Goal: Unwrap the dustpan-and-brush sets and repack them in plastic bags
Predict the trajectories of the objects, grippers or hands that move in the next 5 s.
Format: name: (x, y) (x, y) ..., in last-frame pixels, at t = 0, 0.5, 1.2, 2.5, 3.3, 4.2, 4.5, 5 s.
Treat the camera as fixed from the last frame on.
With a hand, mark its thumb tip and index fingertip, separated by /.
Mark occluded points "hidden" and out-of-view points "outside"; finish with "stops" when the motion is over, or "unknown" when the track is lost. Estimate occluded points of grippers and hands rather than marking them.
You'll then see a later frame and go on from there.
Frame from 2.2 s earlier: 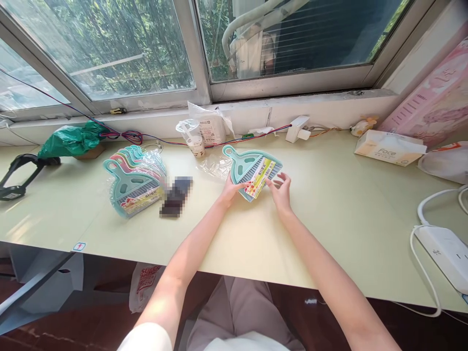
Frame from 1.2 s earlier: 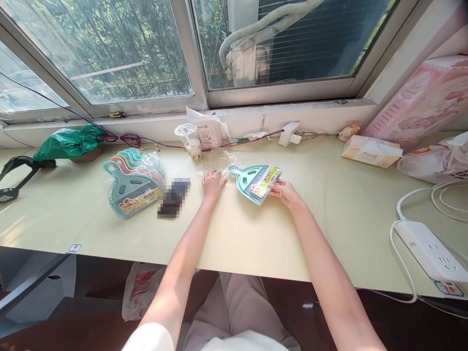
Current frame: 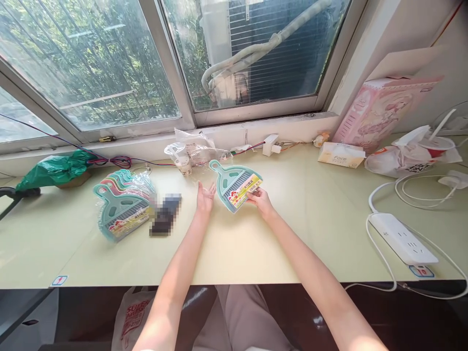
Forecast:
teal hand brush: (232, 180) (233, 181) (236, 178) (239, 179) (233, 181) (237, 181) (237, 180) (242, 179)
clear plastic bag: (206, 160) (215, 173) (233, 180) (240, 186) (237, 186) (237, 186) (237, 185) (242, 184)
left hand: (205, 179)/(204, 178) (220, 190)/(218, 177) (240, 194)/(235, 186) (246, 199)/(241, 191) (224, 192)/(225, 187) (232, 199)/(232, 196) (231, 198)/(231, 197) (236, 198)/(231, 185)
right hand: (245, 193)/(247, 189) (248, 192)/(249, 188) (247, 192)/(251, 188) (247, 191)/(252, 189) (254, 193)/(253, 180) (261, 183)/(256, 182) (259, 184)/(261, 174) (262, 183)/(258, 180)

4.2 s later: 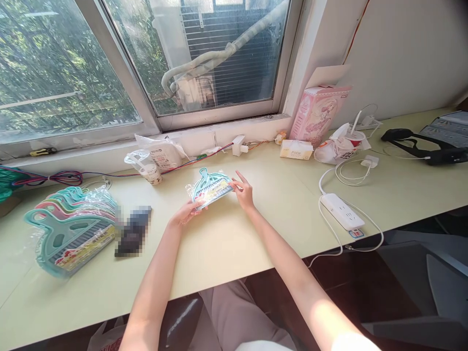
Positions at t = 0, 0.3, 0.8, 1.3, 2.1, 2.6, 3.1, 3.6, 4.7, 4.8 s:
teal dustpan: (211, 188) (212, 188) (216, 187) (211, 187) (250, 171) (247, 172) (247, 172) (247, 172) (230, 179) (215, 188)
teal hand brush: (209, 184) (210, 184) (215, 182) (209, 182) (249, 168) (245, 169) (245, 169) (245, 169) (227, 175) (211, 184)
yellow paper label: (214, 193) (214, 193) (217, 191) (213, 191) (250, 176) (249, 176) (249, 176) (249, 176) (232, 184) (218, 192)
clear plastic bag: (210, 189) (210, 189) (216, 187) (210, 186) (250, 171) (247, 172) (247, 172) (247, 172) (229, 180) (215, 188)
left hand: (206, 203)/(206, 200) (205, 202)/(205, 201) (210, 201)/(205, 189) (204, 195)/(200, 192) (188, 196)/(193, 192) (186, 198)/(191, 194) (186, 194)/(186, 191) (182, 202)/(186, 192) (193, 187)/(198, 190) (193, 187)/(199, 188)
right hand: (232, 183)/(228, 183) (230, 185)/(232, 175) (234, 183)/(230, 181) (227, 186)/(231, 178) (261, 174)/(265, 172) (222, 190)/(218, 188) (218, 190)/(214, 192) (223, 185)/(219, 186) (248, 179)/(249, 178) (237, 182)/(237, 182)

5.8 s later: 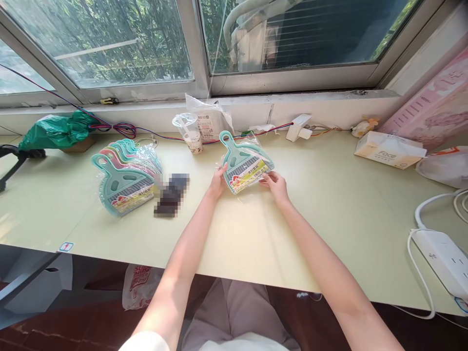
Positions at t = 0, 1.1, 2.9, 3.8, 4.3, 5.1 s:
teal dustpan: (245, 166) (270, 166) hidden (251, 189) (251, 194) (248, 181)
teal hand brush: (241, 161) (267, 159) (318, 199) (302, 209) (253, 187) (245, 176)
yellow paper label: (249, 175) (279, 177) (310, 220) (310, 220) (310, 220) (301, 198)
clear plastic bag: (245, 166) (224, 168) (217, 170) stops
left hand: (227, 162)/(233, 161) (227, 165)/(213, 155) unknown
right hand: (261, 173)/(261, 174) (285, 174)/(288, 173) (311, 183)/(316, 188) (306, 192)/(306, 188) (260, 175)/(262, 165) (294, 179)/(295, 170)

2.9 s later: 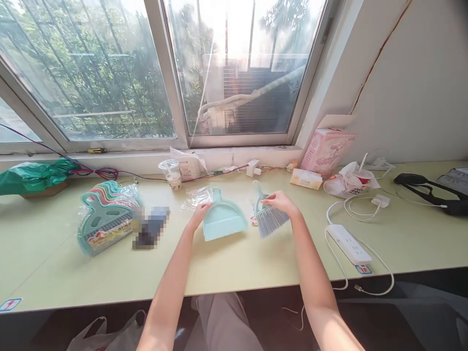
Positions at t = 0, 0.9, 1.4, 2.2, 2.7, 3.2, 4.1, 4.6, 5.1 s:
teal dustpan: hidden (223, 212) (223, 214) (221, 206) (223, 206) (224, 203) (235, 208) (232, 211) (232, 210)
teal hand brush: (266, 212) (257, 219) (224, 210) (218, 202) (220, 203) (220, 199) (231, 205) stops
yellow paper label: (254, 221) (254, 221) (254, 221) (258, 214) (236, 211) (230, 206) (242, 207) (239, 211) (239, 211)
right hand: (260, 202)/(265, 205) (257, 207)/(257, 205) (228, 199)/(229, 193) (254, 203)/(255, 197) (242, 202)/(244, 201) (240, 202)/(247, 197) (244, 207)/(245, 203) stops

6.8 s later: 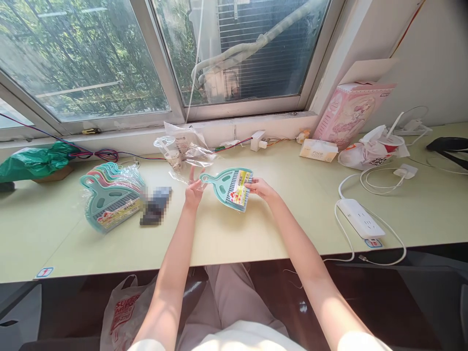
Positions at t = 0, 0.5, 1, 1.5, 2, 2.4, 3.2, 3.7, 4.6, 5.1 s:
teal dustpan: (232, 188) (240, 188) (237, 186) (232, 184) (230, 176) (232, 173) (235, 175) (232, 172) (235, 176) (228, 182)
teal hand brush: (227, 185) (235, 186) (232, 184) (227, 180) (225, 172) (229, 169) (232, 170) (228, 167) (232, 171) (226, 178)
yellow paper label: (240, 189) (249, 188) (246, 187) (239, 187) (238, 183) (239, 181) (240, 184) (237, 180) (238, 181) (229, 187)
clear plastic bag: (187, 158) (188, 161) (193, 163) (205, 165) (217, 170) (224, 170) (229, 172) (227, 170) (234, 175) (227, 182)
left hand: (201, 180)/(194, 165) (192, 180)/(183, 166) (201, 181)/(194, 164) (217, 192)/(212, 170) (223, 189)/(224, 178) unknown

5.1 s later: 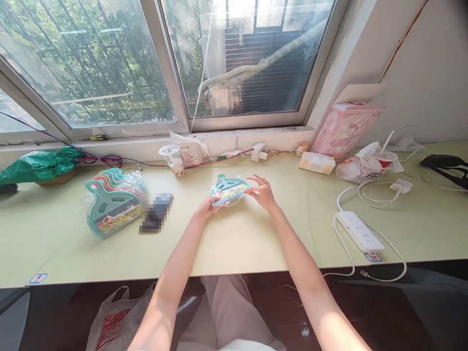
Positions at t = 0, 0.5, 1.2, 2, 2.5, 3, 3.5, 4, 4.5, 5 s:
teal dustpan: (230, 191) (231, 191) (239, 184) (244, 183) (272, 178) stops
teal hand brush: (228, 187) (229, 187) (238, 180) (243, 178) (270, 174) stops
yellow paper label: (230, 196) (233, 196) (239, 190) (244, 189) (272, 182) stops
clear plastic bag: (229, 191) (230, 191) (237, 184) (243, 183) (272, 178) stops
green dustpan-and-brush set: (113, 212) (113, 212) (113, 212) (113, 212) (113, 212) (109, 213) (188, 182) (224, 182) (223, 195) (234, 189)
clear plastic bag: (116, 214) (116, 214) (116, 214) (116, 214) (116, 214) (111, 215) (189, 183) (225, 184) (192, 178) (191, 186)
left hand: (221, 197)/(222, 192) (225, 201)/(226, 199) (233, 200)/(228, 186) (218, 192)/(213, 184) (102, 216)/(94, 218) (89, 224)/(83, 230) (167, 190)/(167, 186) (214, 187)/(212, 182) (183, 187)/(186, 185) (174, 190)/(175, 189)
right hand: (247, 192)/(244, 190) (245, 192)/(246, 183) (251, 192)/(253, 187) (258, 188)/(260, 183) (285, 180)/(286, 178) (253, 191)/(249, 181) (220, 206)/(214, 198) (233, 192)/(235, 192) (230, 197)/(233, 195) (244, 190)/(245, 189)

